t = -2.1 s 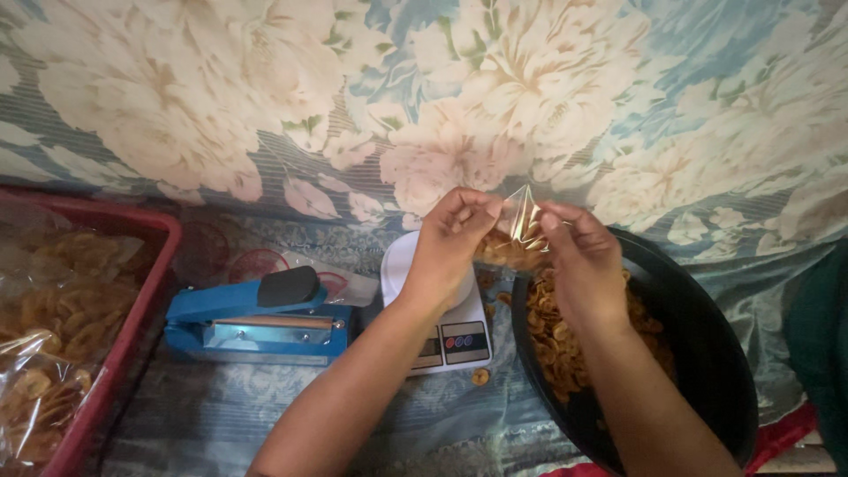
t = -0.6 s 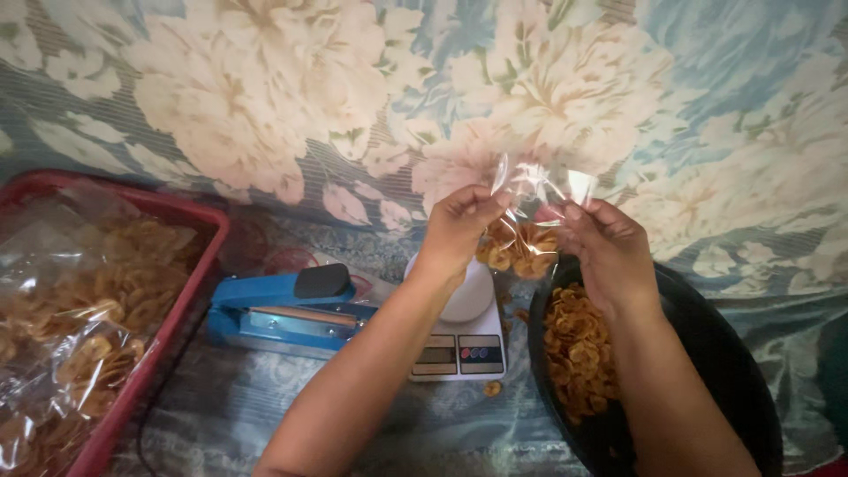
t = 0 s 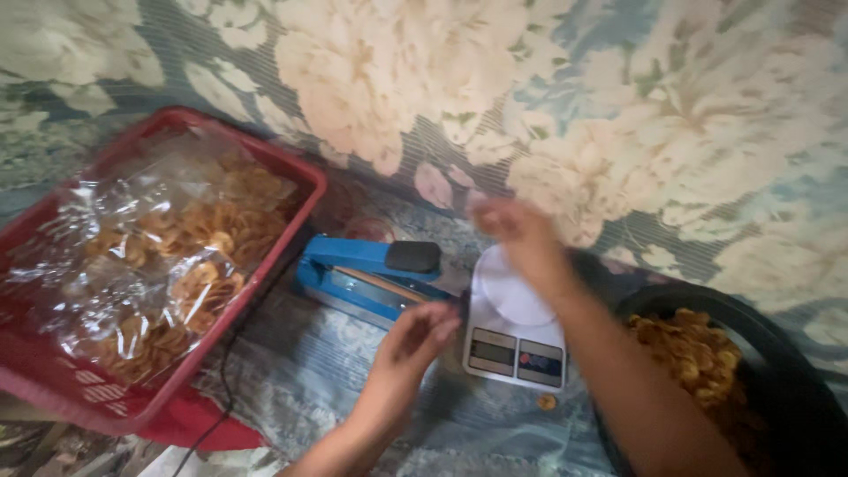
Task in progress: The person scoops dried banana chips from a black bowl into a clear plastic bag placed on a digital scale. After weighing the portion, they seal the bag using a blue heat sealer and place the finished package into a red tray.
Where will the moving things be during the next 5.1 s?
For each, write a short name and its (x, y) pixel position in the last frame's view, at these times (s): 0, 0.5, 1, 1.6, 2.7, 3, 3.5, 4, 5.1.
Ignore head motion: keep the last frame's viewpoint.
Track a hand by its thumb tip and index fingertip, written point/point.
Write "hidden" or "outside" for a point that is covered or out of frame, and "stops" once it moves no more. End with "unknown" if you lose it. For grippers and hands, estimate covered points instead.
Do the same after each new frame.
clear bag of banana chips: (457, 272) (387, 247) (377, 241) (370, 240) (384, 255) (383, 256) (386, 257) (385, 258) (382, 263)
blue heat sealer: (371, 280) (371, 280) (371, 280) (371, 280) (371, 293) stops
left hand: (441, 334)/(442, 312) (368, 316)/(369, 295) (377, 321)/(358, 291) (375, 316)/(349, 286) (369, 318)/(330, 290) (359, 321)/(347, 304) (373, 322)/(371, 310) (379, 320)/(376, 311) (389, 317)/(386, 311)
right hand: (490, 220)/(476, 207) (407, 321)/(380, 296) (380, 324)/(354, 273) (452, 255)/(424, 213) (426, 303)/(403, 275) (427, 311)/(402, 282) (426, 309)/(403, 280) (430, 309)/(406, 281) (420, 307)/(400, 279)

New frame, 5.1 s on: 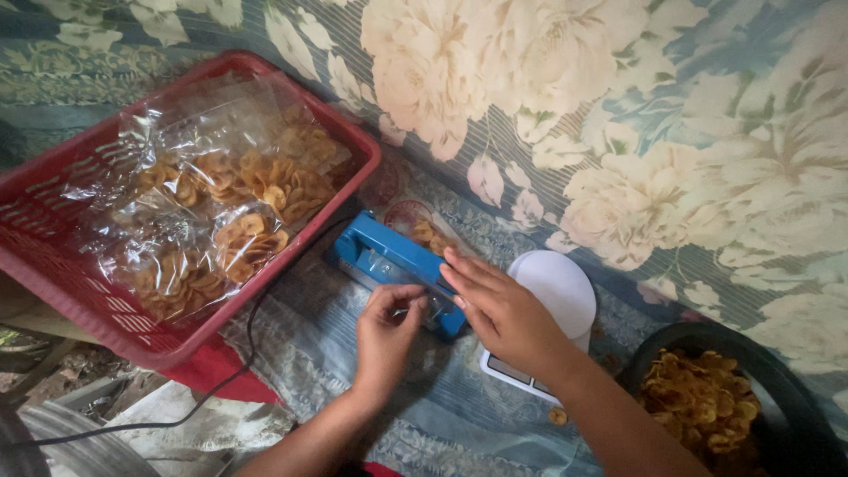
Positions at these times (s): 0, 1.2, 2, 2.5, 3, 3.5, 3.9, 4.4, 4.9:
clear bag of banana chips: (427, 242) (437, 246) (431, 244) (431, 240) (425, 247) (426, 245) (426, 246) (427, 247) (470, 276)
left hand: (423, 300)/(421, 292) (413, 287)/(421, 303) (415, 282)/(426, 293) (419, 286)/(428, 296) (413, 286)/(423, 300) (412, 288)/(417, 300) (414, 291)/(420, 306) (417, 292)/(422, 307) (465, 285)/(467, 298)
right hand: (460, 302)/(444, 267) (460, 299)/(449, 272) (459, 292)/(446, 262) (456, 290)/(448, 260) (448, 302)/(442, 272) (443, 300)/(438, 274) (443, 299)/(436, 272) (445, 297)/(438, 271) (527, 289)/(540, 240)

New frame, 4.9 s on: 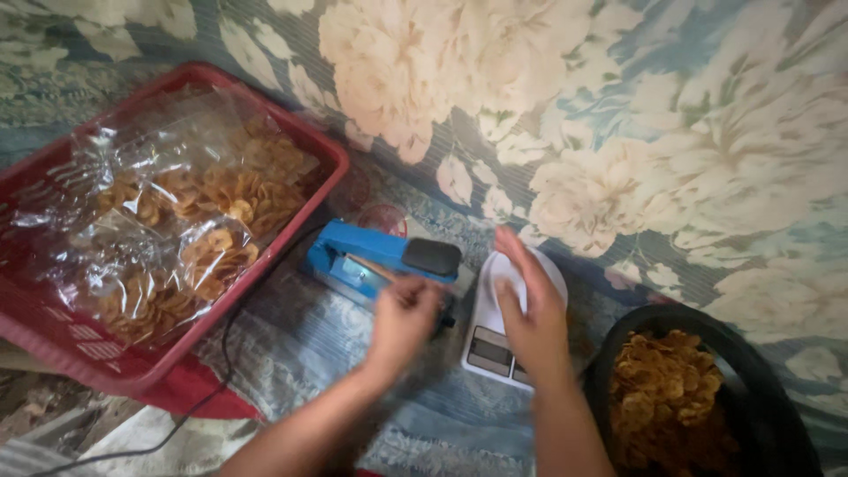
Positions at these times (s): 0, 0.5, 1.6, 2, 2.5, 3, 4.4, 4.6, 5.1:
clear bag of banana chips: (444, 276) (549, 295) (547, 301) (225, 133) (223, 152) stops
clear plastic bag: hidden hidden hidden (458, 273) (519, 278) (590, 284) (682, 305) (691, 292) (679, 296)
left hand: (440, 285)/(443, 297) (545, 275)/(549, 252) (533, 295)/(540, 291) (207, 96)/(152, 47) (504, 284)/(520, 231) (611, 264)/(607, 201) (640, 281)/(635, 284) (650, 267)/(631, 286) (643, 270)/(626, 285)
right hand: (500, 281)/(507, 234) (552, 301)/(545, 283) (547, 328)/(546, 303) (468, 299)/(460, 279) (468, 306)/(464, 302) (597, 303)/(593, 286) (802, 301)/(801, 295) (781, 285)/(778, 283) (766, 293)/(777, 291)

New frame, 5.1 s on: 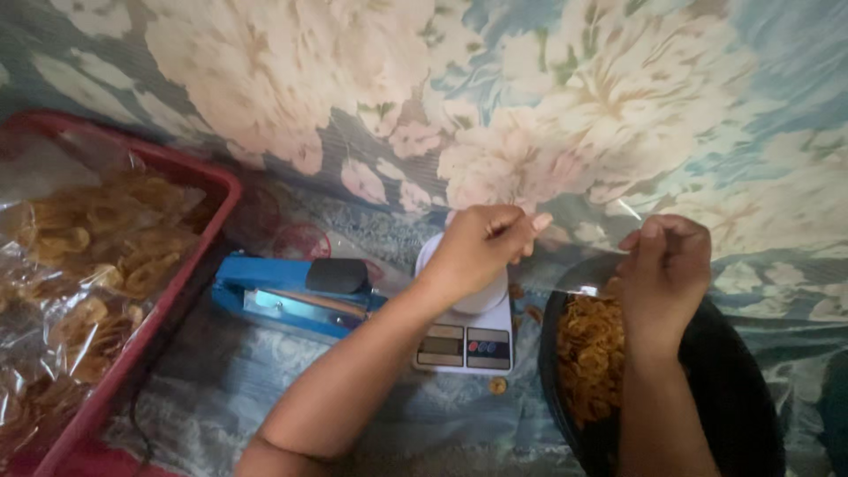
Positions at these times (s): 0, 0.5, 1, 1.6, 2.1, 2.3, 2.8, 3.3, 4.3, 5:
clear plastic bag: (580, 248) (588, 249) (559, 273) (593, 287) (566, 286) (571, 278) (562, 282) (554, 286) (547, 285) (542, 285)
pinch of banana chips: hidden hidden hidden hidden hidden hidden hidden (636, 309) (556, 271) hidden
left hand: (541, 231)/(532, 250) (557, 248)/(536, 253) (564, 280)/(566, 263) (576, 273)/(574, 261) (562, 273)/(564, 263) (545, 276)/(575, 258) (544, 282)/(567, 254) (537, 287)/(557, 262) (536, 282)/(549, 249) (531, 280)/(539, 258)
right hand: (650, 224)/(658, 220) (636, 237)/(668, 215) (568, 263)/(569, 244) (619, 288)/(615, 253) (570, 289)/(569, 255) (593, 277)/(589, 250) (606, 373)/(615, 367) (629, 307)/(634, 309) (573, 274)/(577, 274) (653, 309)/(661, 303)

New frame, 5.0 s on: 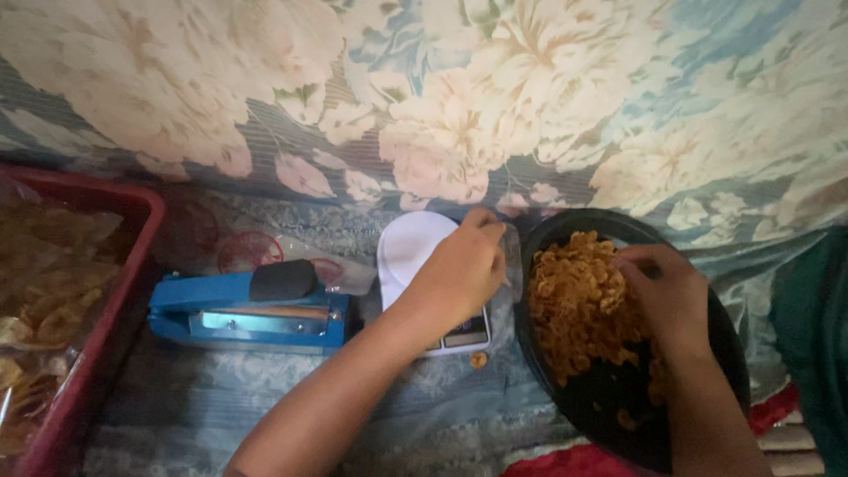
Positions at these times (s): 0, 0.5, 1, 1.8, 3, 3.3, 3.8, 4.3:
clear plastic bag: (507, 257) (513, 258) (502, 243) (510, 204) (502, 242) (508, 247) (503, 251) (500, 249)
pinch of banana chips: hidden hidden (490, 241) (491, 225) (494, 246) (495, 251) (495, 260) hidden
pinch of banana chips: (617, 264) (524, 237) hidden hidden hidden hidden hidden hidden
left hand: (496, 254)/(501, 230) (500, 260)/(500, 231) (489, 240)/(491, 210) (485, 197)/(478, 182) (479, 236)/(488, 228) (482, 247)/(499, 228) (487, 260)/(494, 240) (476, 254)/(493, 231)
right hand: (618, 258)/(625, 251) (538, 245)/(546, 243) (507, 229)/(508, 229) (575, 206)/(563, 192) (607, 290)/(609, 277) (616, 283)/(618, 277) (516, 257)/(519, 239) (592, 301)/(598, 297)

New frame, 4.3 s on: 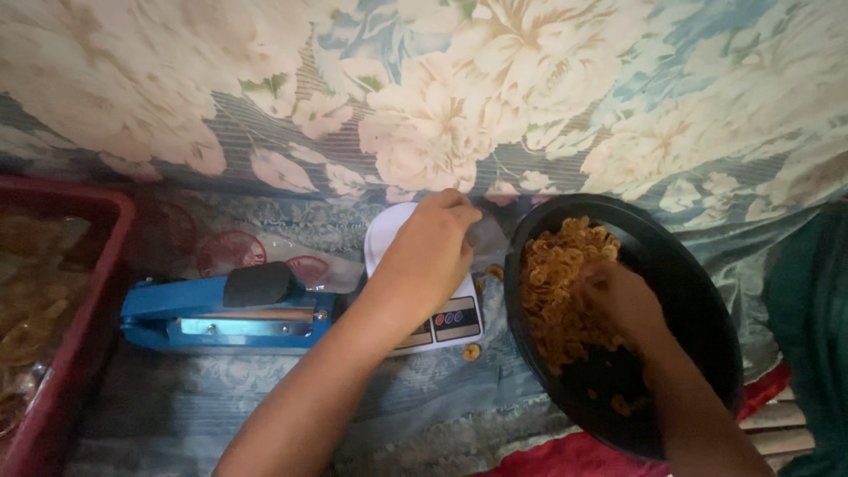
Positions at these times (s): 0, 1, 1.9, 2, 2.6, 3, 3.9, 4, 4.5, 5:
pinch of banana chips: (586, 277) (545, 234) hidden hidden hidden hidden hidden hidden hidden hidden
left hand: (460, 246)/(477, 221) (470, 256)/(489, 230) (466, 257)/(485, 228) (469, 255)/(488, 224) (467, 256)/(484, 233) (465, 255)/(483, 232) (468, 258)/(486, 226) (468, 257)/(486, 224) (467, 261)/(486, 228) (476, 256)/(484, 231)
right hand: (581, 286)/(587, 282) (561, 242)/(565, 226) (597, 265)/(602, 265) (589, 270)/(597, 263) (605, 262)/(609, 256) (605, 261)/(604, 256) (621, 253)/(619, 247) (626, 254)/(625, 249) (608, 255)/(600, 248) (516, 241)/(498, 215)

